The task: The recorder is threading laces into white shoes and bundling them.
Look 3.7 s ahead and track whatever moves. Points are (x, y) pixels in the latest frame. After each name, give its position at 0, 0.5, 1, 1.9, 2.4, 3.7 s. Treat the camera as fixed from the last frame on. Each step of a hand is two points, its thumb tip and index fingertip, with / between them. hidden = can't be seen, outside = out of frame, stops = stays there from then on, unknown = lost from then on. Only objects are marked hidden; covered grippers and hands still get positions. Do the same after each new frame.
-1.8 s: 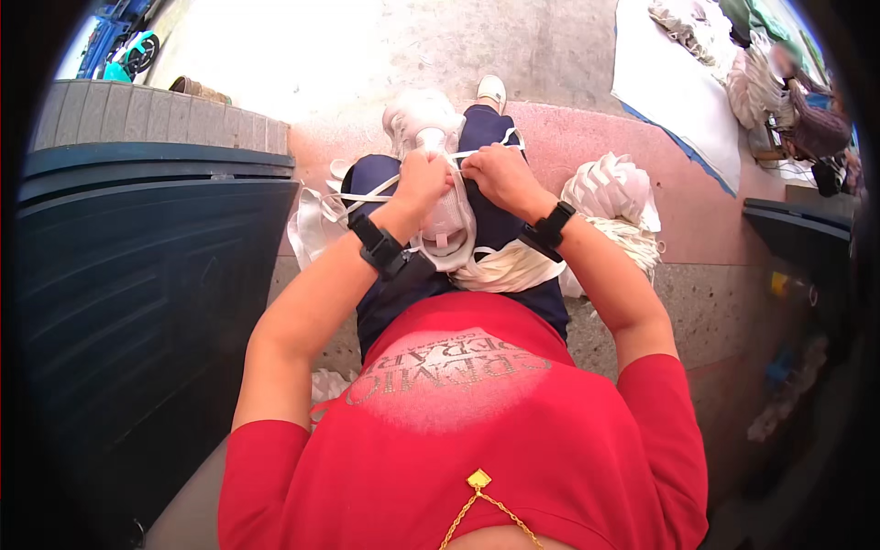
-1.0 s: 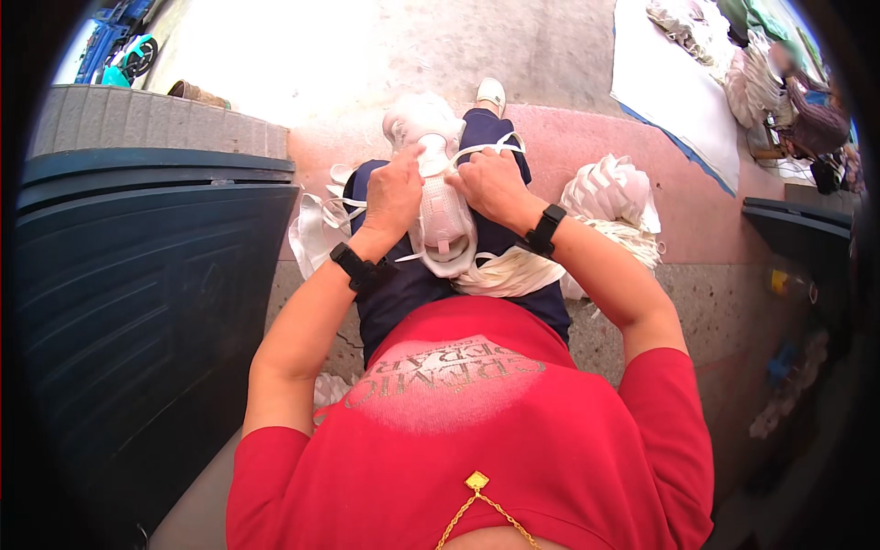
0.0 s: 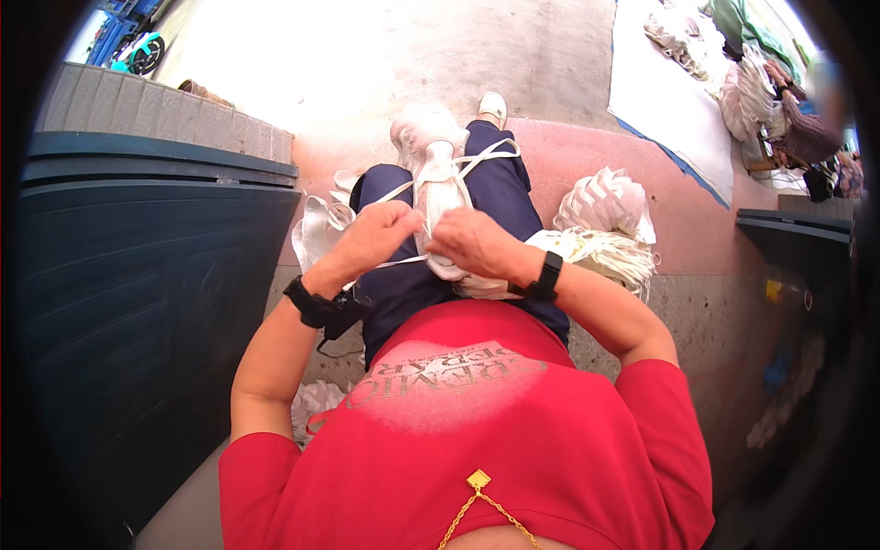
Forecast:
white shoe upper: (441, 203) (444, 216) (446, 216) (444, 216) (444, 218) (431, 187)
white shoelace: (454, 176) (514, 177) (460, 188) (432, 179) (434, 181) (494, 185)
left hand: (415, 219)/(413, 224) (428, 177)/(429, 184) (445, 158)/(443, 162) (416, 179)/(414, 182) (427, 180)/(421, 180) (495, 215)/(490, 213)
right hand: (430, 252)/(444, 247) (794, 144)/(785, 144) (465, 212)/(482, 223) (443, 188)/(451, 193) (440, 188)/(443, 195) (506, 174)/(497, 193)

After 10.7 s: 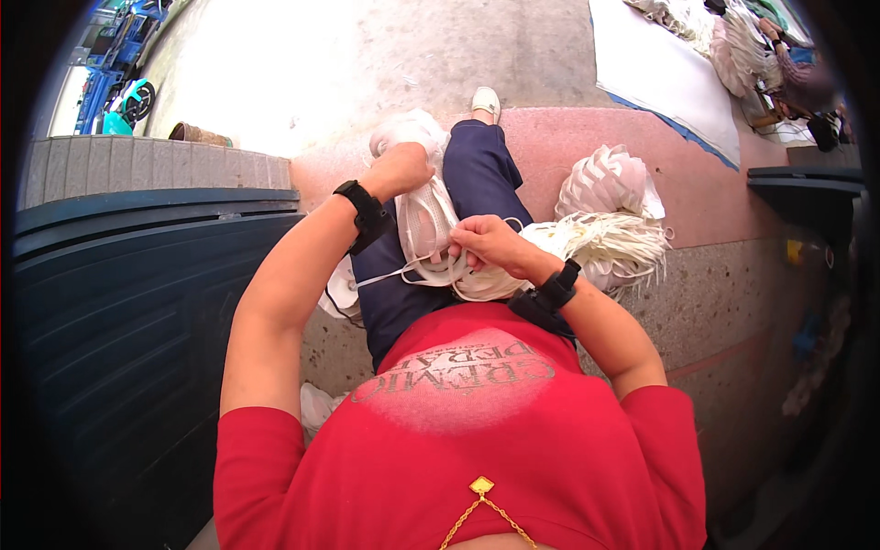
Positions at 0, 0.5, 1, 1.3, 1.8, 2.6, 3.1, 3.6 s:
white shoelace: (443, 234) (443, 237) (436, 230) (436, 229) (437, 225) (410, 128) (394, 202) (422, 191)
left hand: (426, 168)/(418, 167) (426, 178)/(421, 173) (424, 179)/(418, 171) (432, 172)/(431, 172) (423, 191)/(426, 190) (440, 205)/(452, 174) (146, 263)/(146, 276) (393, 210)/(397, 209)
right hand: (452, 234)/(450, 247) (448, 246)/(449, 260) (433, 257)/(438, 269) (431, 252)/(436, 266) (400, 274)/(404, 269) unknown

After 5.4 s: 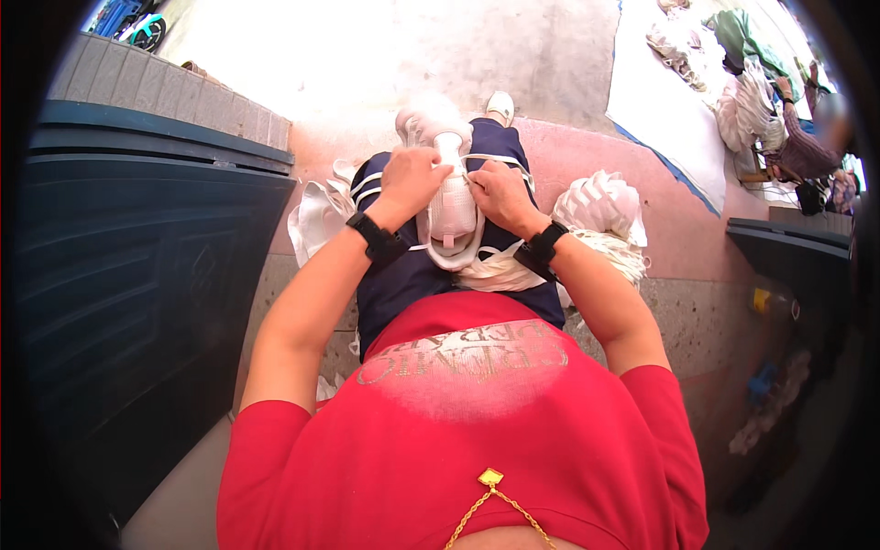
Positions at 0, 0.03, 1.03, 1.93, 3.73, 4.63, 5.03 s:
white shoelace: (461, 165) (461, 164) (456, 167) hidden (455, 180) (447, 181) (442, 180)
left hand: (444, 166)/(435, 163) (446, 164)/(437, 163) (454, 165)/(439, 166) (435, 155)/(434, 149) (208, 108)/(204, 120) (415, 193)/(416, 196) (408, 190)/(406, 192)

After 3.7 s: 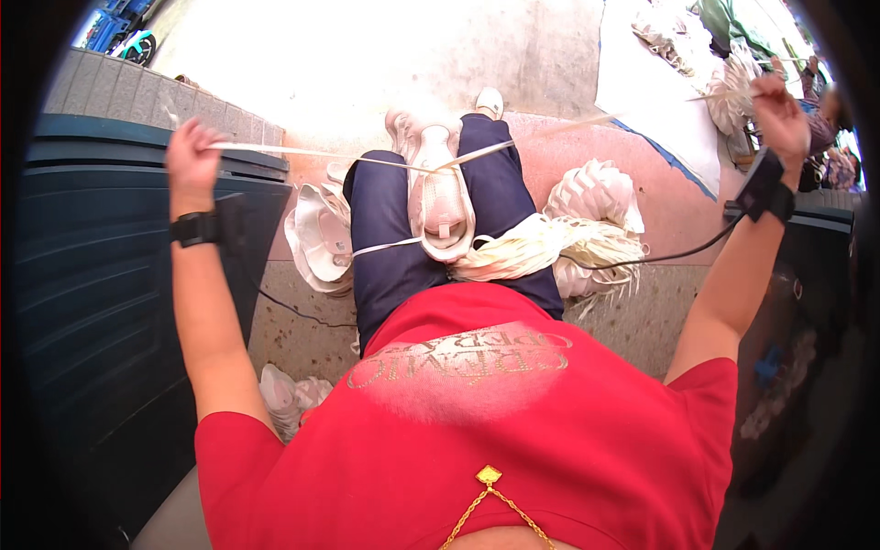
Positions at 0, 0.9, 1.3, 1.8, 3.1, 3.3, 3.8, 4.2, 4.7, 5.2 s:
white shoelace: (440, 168) (437, 175) (432, 174) (432, 173) (456, 153) (460, 137) (515, 154) (437, 175) (424, 180) (512, 176)
left hand: (202, 117)/(199, 129) (407, 188)/(408, 192) (400, 186)/(398, 188) (403, 180)/(400, 182) (443, 153)/(435, 149) (459, 136)/(453, 132) (435, 164)/(435, 149) (413, 175)/(416, 154) (410, 170)/(410, 154) (419, 166)/(420, 153)
right hand: (785, 86)/(770, 69) (476, 182)/(477, 183) (462, 185)/(460, 181) (466, 181)/(464, 180) (463, 188)/(464, 188) (464, 179)/(458, 178) (788, 74)/(772, 57) (441, 187)/(437, 194) (437, 189)/(441, 189) (734, 165)/(733, 172)

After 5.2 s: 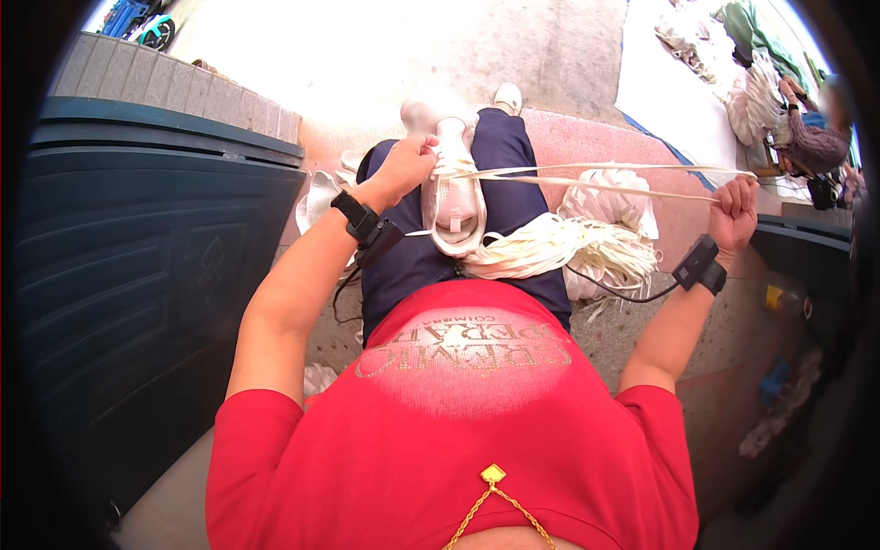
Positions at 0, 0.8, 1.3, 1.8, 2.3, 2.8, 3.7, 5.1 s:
white shoelace: (529, 175) (533, 169) (434, 173) (463, 171) (458, 171) (460, 169) (463, 171) (454, 164)
left hand: (435, 158)/(437, 145) (463, 177)/(457, 184) (181, 62)/(188, 68) (450, 181)/(446, 181) (439, 189)/(434, 189) (444, 184)/(440, 184) (460, 178)/(451, 180) outside
right hand: (754, 181)/(753, 188) (748, 139)/(741, 126) (489, 173)/(487, 168) (483, 189)/(487, 193) (471, 183)/(470, 166) (474, 184)/(472, 158) (476, 181)/(477, 157) (482, 182)/(480, 183)

